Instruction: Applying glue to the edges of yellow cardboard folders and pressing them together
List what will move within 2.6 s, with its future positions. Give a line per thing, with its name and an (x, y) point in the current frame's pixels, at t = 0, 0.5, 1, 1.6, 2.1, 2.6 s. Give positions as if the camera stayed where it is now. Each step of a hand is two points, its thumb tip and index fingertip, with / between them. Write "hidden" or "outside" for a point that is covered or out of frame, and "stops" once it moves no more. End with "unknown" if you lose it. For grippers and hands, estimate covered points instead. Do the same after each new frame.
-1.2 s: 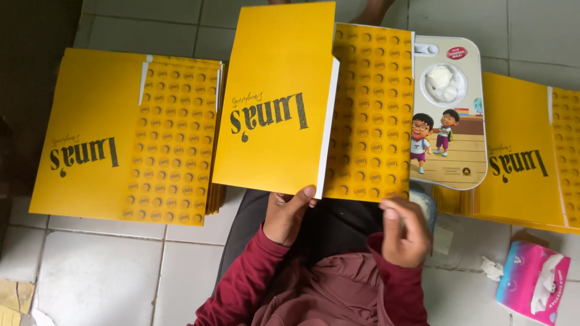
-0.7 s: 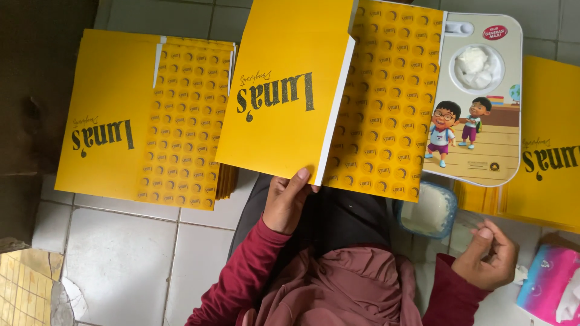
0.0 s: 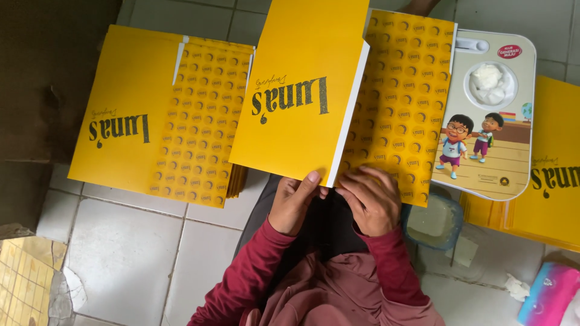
yellow Luna's cardboard folder: (344, 100) (340, 102) (340, 100) (347, 103) (362, 105) (360, 104)
left hand: (316, 177)/(321, 174) (319, 177)/(324, 173) (315, 176)/(321, 174) (326, 178)/(328, 184) stops
right hand: (340, 185)/(341, 181) (348, 180)/(341, 178) (334, 184)/(328, 189) (413, 227)/(408, 221) (450, 263)/(455, 264) (454, 260)/(455, 257)

